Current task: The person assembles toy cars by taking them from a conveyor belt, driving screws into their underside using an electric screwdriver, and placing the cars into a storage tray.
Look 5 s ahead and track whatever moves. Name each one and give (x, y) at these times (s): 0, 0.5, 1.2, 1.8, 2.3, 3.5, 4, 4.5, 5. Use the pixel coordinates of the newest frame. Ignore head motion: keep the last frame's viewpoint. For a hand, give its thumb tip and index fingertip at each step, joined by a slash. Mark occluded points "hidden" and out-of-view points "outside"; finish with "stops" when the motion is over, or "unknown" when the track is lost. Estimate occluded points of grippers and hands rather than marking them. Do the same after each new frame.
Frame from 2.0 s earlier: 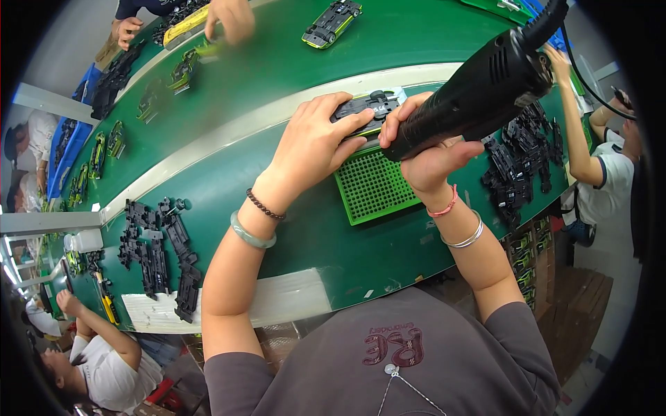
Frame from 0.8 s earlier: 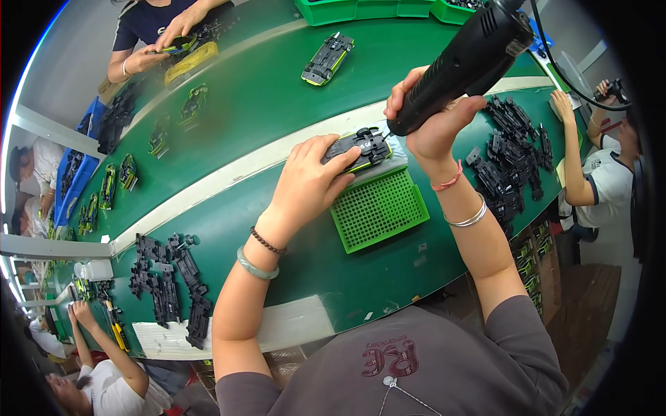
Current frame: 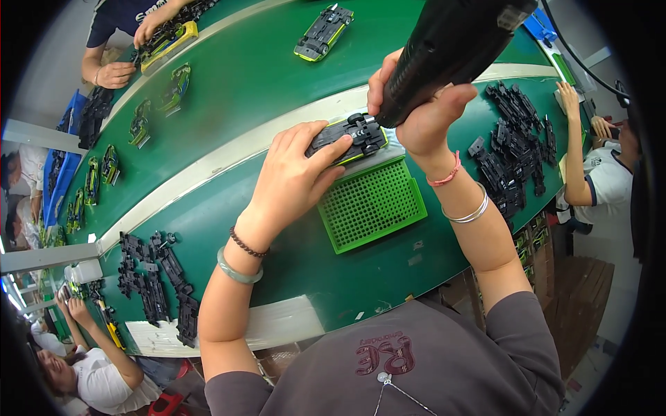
black electric screwdriver: (450, 50) (424, 48) (454, 122) (434, 111) (362, 45) (318, 42) (509, 169) stops
lime green toy car: (346, 142) (345, 140) (341, 138) (340, 138) (323, 152) (323, 146) (159, 127) (271, 96) (212, 118)
left hand: (336, 170)/(349, 140) (336, 167)/(347, 138) (339, 166)/(348, 138) (336, 170)/(344, 133) (303, 178)/(291, 142) (308, 179)/(295, 131) (171, 144)/(158, 116) (276, 81)/(271, 69) (205, 134)/(206, 113)
right hand: (483, 102)/(379, 74) (468, 78)/(373, 72) (486, 185)/(385, 141) (466, 181)/(370, 140) (440, 121)/(283, 94) (368, 90)/(274, 102) (521, 211)/(467, 156) stops

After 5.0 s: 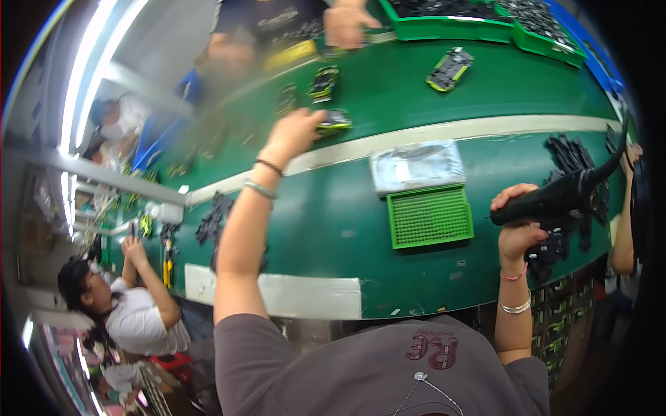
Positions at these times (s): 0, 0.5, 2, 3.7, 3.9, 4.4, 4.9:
black electric screwdriver: (546, 202) (550, 178) (555, 213) (563, 216) (518, 171) (500, 161) (524, 152)
lime green toy car: (325, 124) (210, 201) hidden hidden hidden hidden hidden
lime green toy car: hidden (377, 85) (377, 85) (419, 161) stops
left hand: (316, 135)/(321, 119) (201, 216)/(200, 197) (201, 275)/(195, 267) (408, 183)/(418, 157) stops
right hand: (547, 240)/(513, 192) (565, 197)/(530, 173) (563, 248)/(528, 198) (567, 273)/(514, 193) (531, 235)/(459, 172) (507, 211)/(450, 171) (548, 220)/(469, 152)

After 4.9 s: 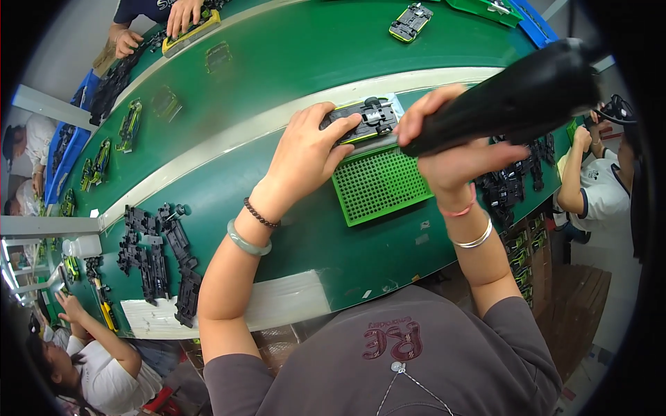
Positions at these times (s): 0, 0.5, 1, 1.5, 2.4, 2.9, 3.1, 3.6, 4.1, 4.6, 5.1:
black electric screwdriver: (502, 102) (475, 46) (452, 47) (431, 43) (469, 117) (463, 117) (471, 114) (384, 23) (327, 45) (347, 32) (496, 115)
lime green toy car: (357, 122) (359, 122) (361, 123) (360, 122) (359, 124) (355, 125) (354, 126) (342, 128) (343, 131) (346, 130) (358, 119)
right hand: (533, 172)/(430, 104) (505, 89)/(414, 58) (482, 78)/(400, 63) (459, 54)/(390, 70) (498, 171)/(406, 131) (476, 180)/(393, 132) (503, 178)/(406, 125) (434, 73)/(314, 68) (349, 72)/(293, 93) (383, 67)/(311, 79) (508, 143)/(455, 120)

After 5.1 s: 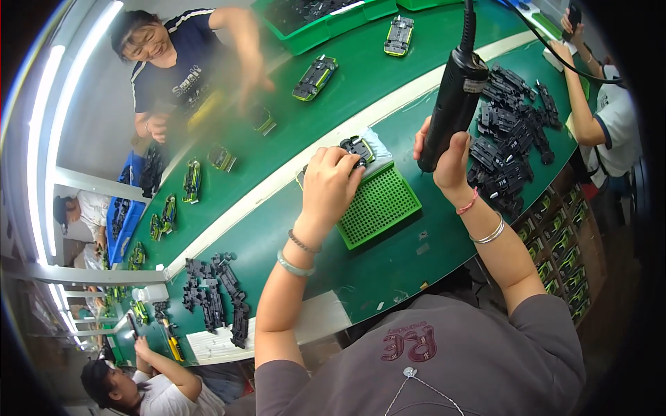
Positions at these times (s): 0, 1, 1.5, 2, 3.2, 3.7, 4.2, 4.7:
black electric screwdriver: (453, 109) (444, 107) (450, 107) (448, 110) (449, 113) (446, 85) (449, 88) (473, 105)
lime green toy car: (341, 159) (341, 161) (289, 123) (235, 184) (167, 281) outside (282, 366) (295, 356)
left hand: (362, 172)/(358, 160) (368, 167)/(363, 131) (273, 131)/(254, 115) (226, 200)/(221, 187) (179, 292)/(163, 286) outside (280, 370)/(284, 370) (288, 348)/(288, 347)
right hand: (468, 132)/(422, 130) (452, 130)/(418, 131) (459, 134)/(421, 131) (463, 136)/(420, 132) (473, 134)/(425, 123) (471, 96)/(422, 92) (475, 94)/(430, 96) (491, 128)/(446, 119)

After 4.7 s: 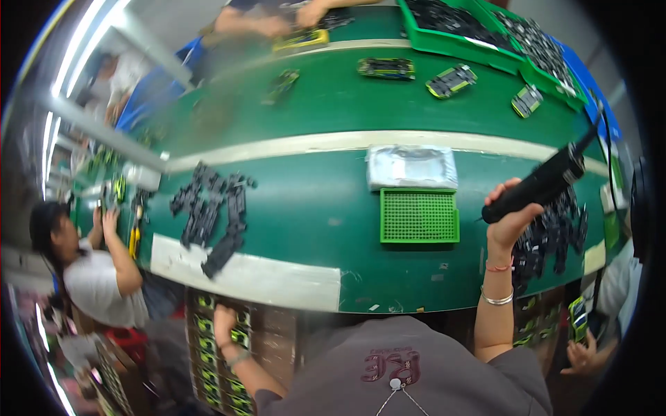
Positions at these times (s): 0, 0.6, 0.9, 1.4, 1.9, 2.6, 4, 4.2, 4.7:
black electric screwdriver: (536, 185) (515, 190) (511, 193) (517, 182) (530, 189) (519, 220) (500, 115) (486, 111) (472, 113)
lime green toy car: (452, 81) (452, 81) (450, 80) (426, 140) (411, 160) (411, 163) hidden (408, 161) (410, 163)
left hand: (236, 305)/(236, 304) (425, 109)/(420, 95) (449, 96)/(444, 76) (403, 158)/(417, 132) (391, 179)/(408, 157) (394, 180)/(410, 158) unknown
right hand: (541, 212)/(506, 182) (514, 216)/(478, 193) (510, 214)/(474, 201) (515, 213)/(479, 189) (532, 239)/(492, 187) (525, 271)/(469, 210) (511, 147)/(456, 120) (501, 136)/(449, 119) (493, 118)/(444, 119)

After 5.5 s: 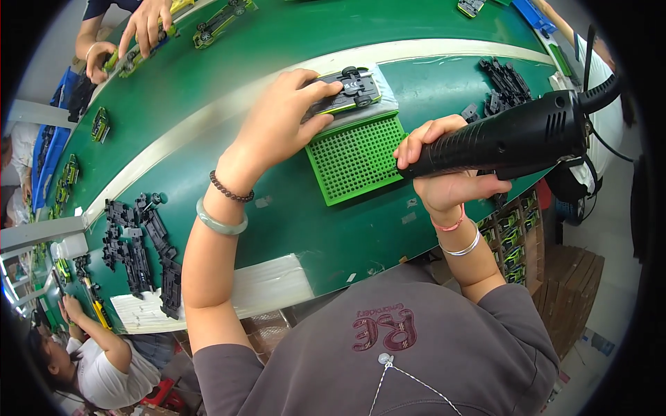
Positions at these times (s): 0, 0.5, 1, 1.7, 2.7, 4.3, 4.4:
black electric screwdriver: (497, 138) (507, 131) outside outside (471, 83) (456, 61) (456, 65)
lime green toy car: (340, 93) (335, 95) (321, 101) (325, 95) (173, 94) (278, 394) (298, 397)
left hand: (326, 118)/(336, 88) (314, 122)/(321, 67) (291, 130)/(284, 87) (293, 128)/(278, 96) (186, 102)/(181, 81) (273, 392)/(269, 397) (292, 394)/(291, 398)
right hand: (518, 202)/(427, 132) (532, 199)/(436, 126) (408, 40)/(273, 41) (313, 12)/(262, 59) (486, 123)/(426, 90) (479, 72)/(428, 57) (482, 75)/(429, 60)

